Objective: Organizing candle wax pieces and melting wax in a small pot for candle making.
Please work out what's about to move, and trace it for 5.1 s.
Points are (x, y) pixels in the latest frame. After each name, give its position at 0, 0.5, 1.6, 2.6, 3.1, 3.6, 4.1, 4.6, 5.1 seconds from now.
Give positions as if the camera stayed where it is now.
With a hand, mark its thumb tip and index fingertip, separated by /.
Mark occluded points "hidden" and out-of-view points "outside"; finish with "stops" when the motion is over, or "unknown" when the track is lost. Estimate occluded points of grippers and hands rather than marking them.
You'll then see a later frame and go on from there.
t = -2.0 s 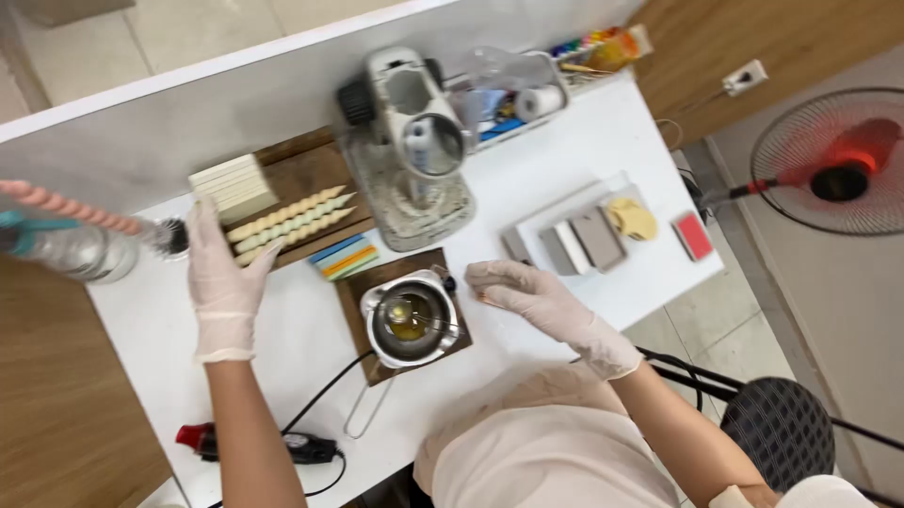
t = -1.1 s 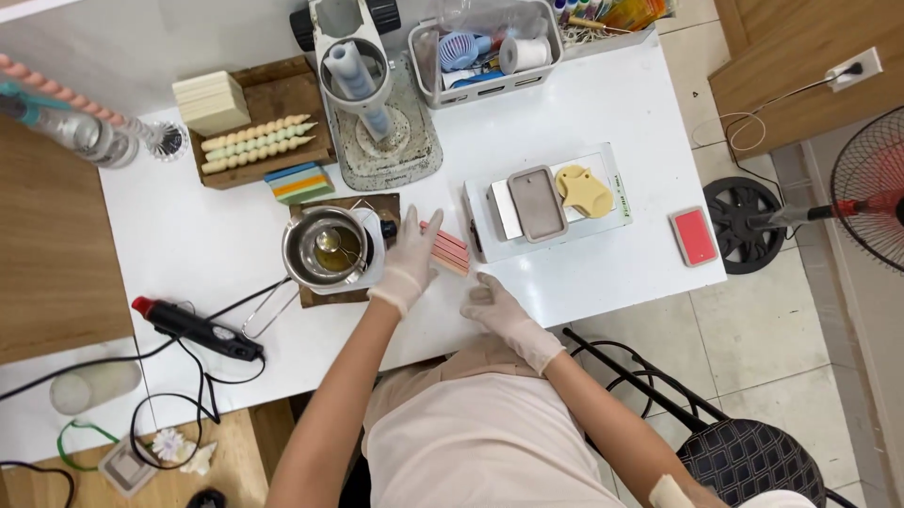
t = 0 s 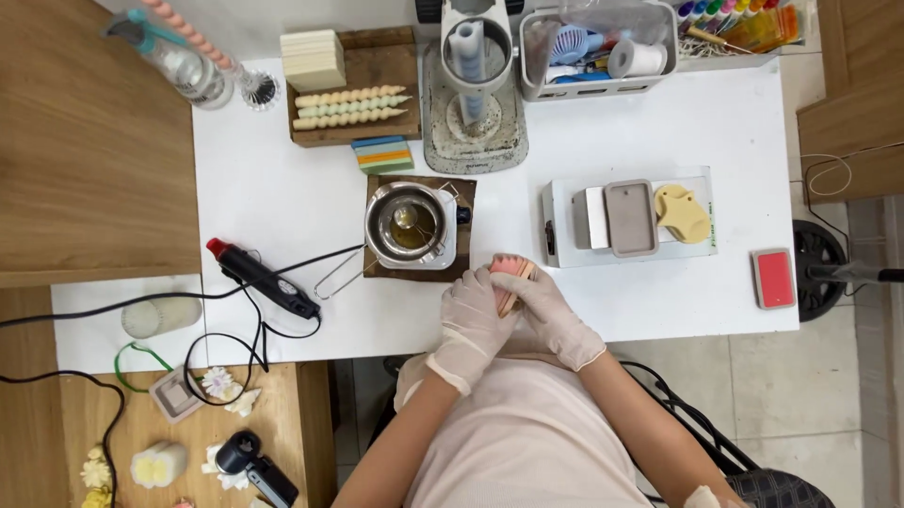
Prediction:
stack of pink and peach wax tablets: (510, 278) (494, 284) (496, 275) (477, 271) (507, 296) (504, 294) (501, 283) (512, 283) (527, 282)
left hand: (520, 310)/(486, 269) (501, 333)/(482, 228) (512, 293)/(492, 213) (496, 285)/(481, 216) (446, 240)/(512, 244) (490, 275)/(513, 238) (494, 271)/(520, 246) (492, 270)/(523, 248) (492, 259)/(518, 246)
right hand: (498, 276)/(498, 259) (487, 290)/(490, 248) (515, 261)/(507, 220) (545, 246)/(551, 196) (481, 313)/(473, 249) (506, 307)/(495, 232) (493, 337)/(515, 208) (506, 339)/(533, 207) (518, 349)/(562, 204)

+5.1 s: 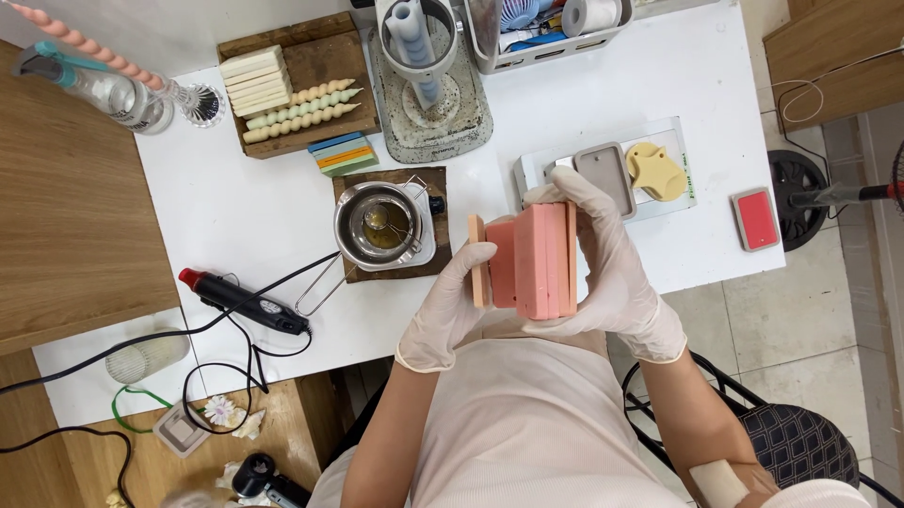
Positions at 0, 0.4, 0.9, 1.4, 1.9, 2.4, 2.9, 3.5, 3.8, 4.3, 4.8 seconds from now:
stack of pink and peach wax tablets: (530, 262) (512, 267) (506, 270) (521, 261) (499, 262) (492, 261) (491, 260) (469, 269) (425, 276) (403, 233) (385, 207)
stack of cream wax tablets: (256, 80) (256, 80) (256, 80) (256, 80) (256, 80) (256, 80) (256, 80) (256, 80) (256, 80) (256, 80) (291, 74)
left hand: (489, 243)/(515, 222) (496, 253)/(524, 228) (510, 266)/(524, 231) (492, 263)/(516, 222) (470, 258)/(483, 226) (472, 251)/(487, 225) (526, 284)/(517, 239) (486, 310)/(482, 254) (437, 259)/(462, 249) (352, 166)/(390, 172) (326, 127)/(302, 43)
right hand: (529, 335)/(559, 177) (503, 332)/(516, 194) (500, 338)/(516, 183) (541, 332)/(597, 149) (513, 335)/(533, 177) (507, 327)/(530, 179) (493, 334)/(509, 191) (470, 306)/(426, 227) (443, 283)/(399, 235) (427, 252)/(388, 199) (399, 229)/(382, 176)

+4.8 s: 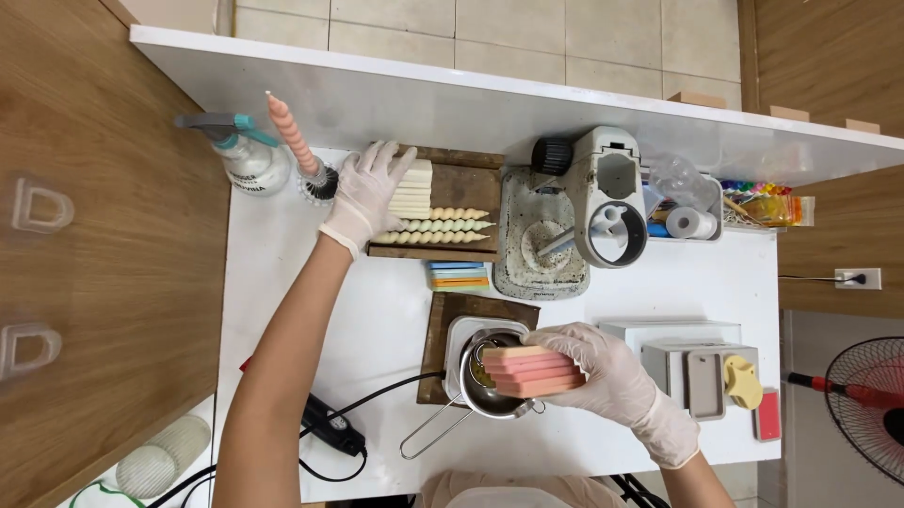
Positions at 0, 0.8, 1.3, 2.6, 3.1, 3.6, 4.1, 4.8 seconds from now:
stack of pink and peach wax tablets: (533, 371) (478, 257) (498, 254) (421, 206) (405, 209) (397, 211) (399, 218) (395, 222)
bunch of pale twisted candles: (434, 226) (440, 229) (432, 240) (444, 248) (443, 250) (436, 253) stops
left hand: (402, 228)/(409, 148) (441, 248)/(432, 215) (474, 267)/(451, 226) (481, 261)/(448, 228) (482, 264)/(440, 233) (475, 264)/(446, 244) (460, 268)/(446, 261) (459, 267)/(445, 257)
right hand: (541, 394)/(540, 343) (491, 285)/(486, 236) (502, 287)/(505, 232) (433, 234)/(437, 176) (419, 235)/(417, 182) (414, 234)/(406, 187) (417, 244)/(411, 198) (402, 234)/(391, 178)

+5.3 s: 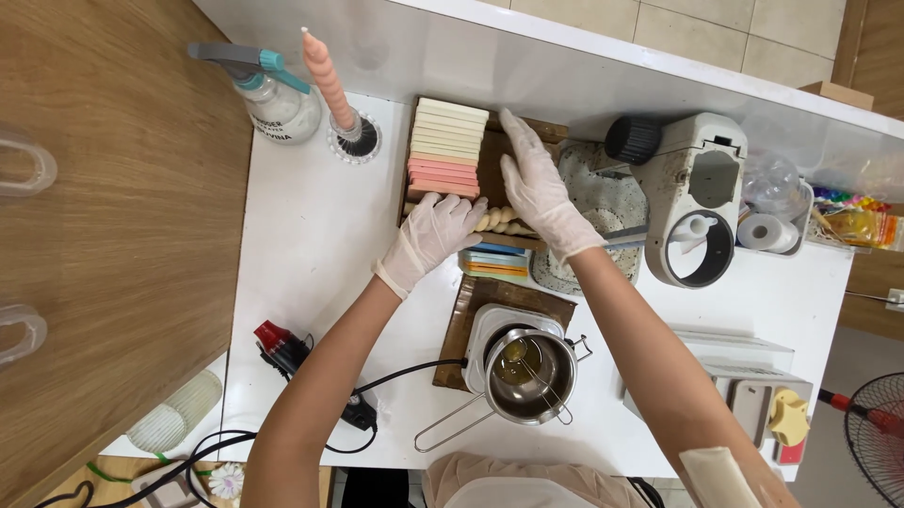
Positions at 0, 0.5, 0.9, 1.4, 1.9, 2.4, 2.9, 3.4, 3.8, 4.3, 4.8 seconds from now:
left hand: (477, 239)/(481, 200) (473, 238)/(466, 219) (470, 238)/(471, 214) (462, 241)/(443, 185) (435, 231)/(390, 193) (428, 219)/(388, 183) (417, 207)/(385, 176) (414, 238)/(371, 214) (457, 272)/(438, 231) (458, 258)/(445, 221) (458, 258)/(444, 228)
right hand: (508, 159)/(507, 110) (498, 132)/(470, 147) (502, 124)/(470, 126) (531, 221)/(541, 184) (529, 231)/(527, 201) (500, 246)/(504, 202) (434, 240)/(461, 188) (526, 272)/(528, 234) (507, 290)/(513, 248) (495, 272)/(511, 248) (494, 273)/(509, 245)

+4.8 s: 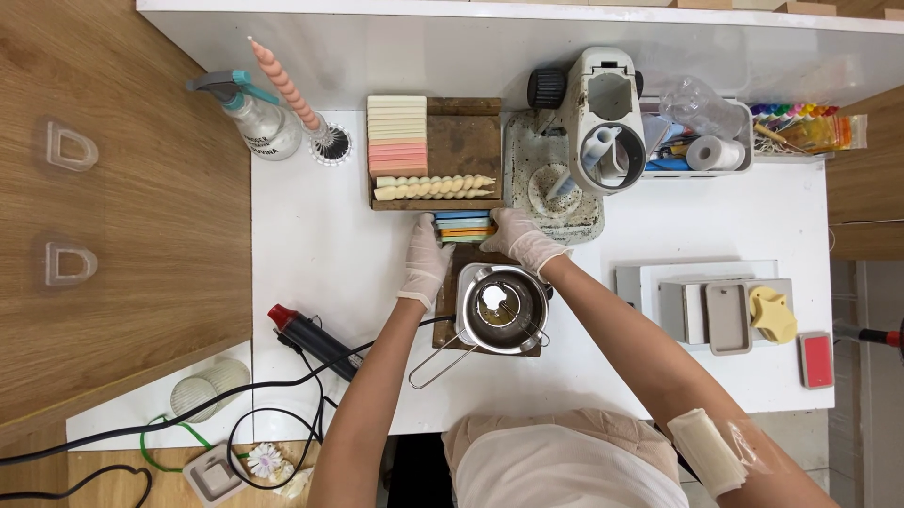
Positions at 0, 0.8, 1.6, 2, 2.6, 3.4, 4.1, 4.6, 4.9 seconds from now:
stack of blue, orange and green wax tablets: (463, 226) (472, 231) (474, 237) (627, 387) (893, 486) outside outside (792, 462) (615, 352)
left hand: (452, 244)/(434, 219) (446, 249)/(448, 217) (448, 254)/(439, 213) (546, 365)/(541, 301) (732, 428)/(730, 411) (770, 428)/(750, 401) (723, 396)/(754, 409) (653, 402)/(627, 328) (587, 347)/(554, 281)
right hand: (485, 250)/(496, 225) (485, 257)/(495, 221) (494, 251)/(489, 206) (655, 390)/(573, 228) (825, 427)/(727, 337) (818, 488)/(813, 413) outside/(829, 430) outside/(758, 359) (603, 380)/(597, 282)

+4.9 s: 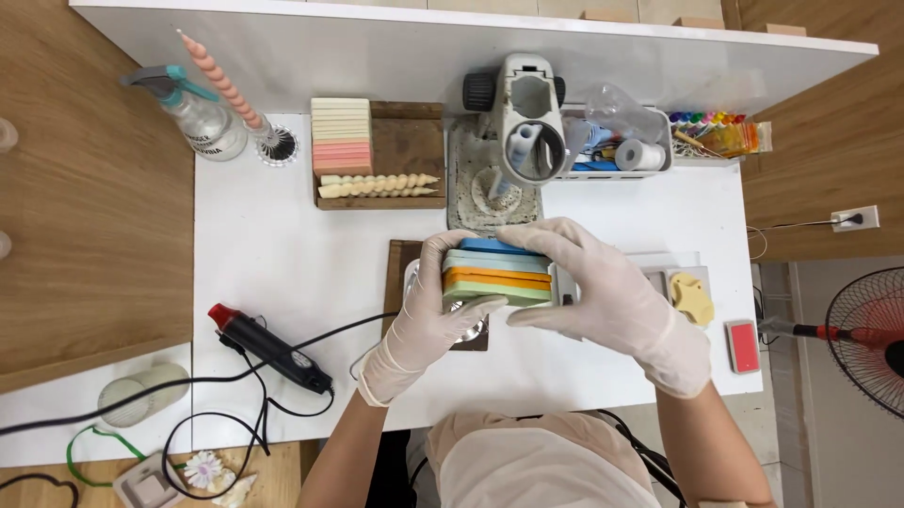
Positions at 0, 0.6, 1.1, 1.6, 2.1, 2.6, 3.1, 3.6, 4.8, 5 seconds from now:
stack of blue, orange and green wax tablets: (497, 274) (393, 138) (387, 120) (400, 117) (398, 113) stops
small metal spoon: (444, 288) (444, 288) (444, 288) (444, 288) (444, 288) (444, 288) (444, 288) (444, 288) (444, 265) (444, 263)
left hand: (506, 302)/(472, 238) (400, 227)/(345, 181) (400, 259)/(364, 221) (397, 259)/(366, 226) (400, 262)/(377, 230) (399, 261)/(379, 228) (395, 279)/(370, 250) (411, 322)/(382, 316) (424, 348)/(401, 333) (423, 348)/(400, 332)
right hand: (515, 328)/(506, 232) (425, 178)/(428, 129) (423, 158)/(412, 115) (418, 152)/(450, 126) (416, 150)/(448, 119) (418, 151)/(462, 113) (475, 228)/(466, 210) (516, 335)/(522, 285) (468, 252)/(457, 240) (475, 250)/(463, 240)

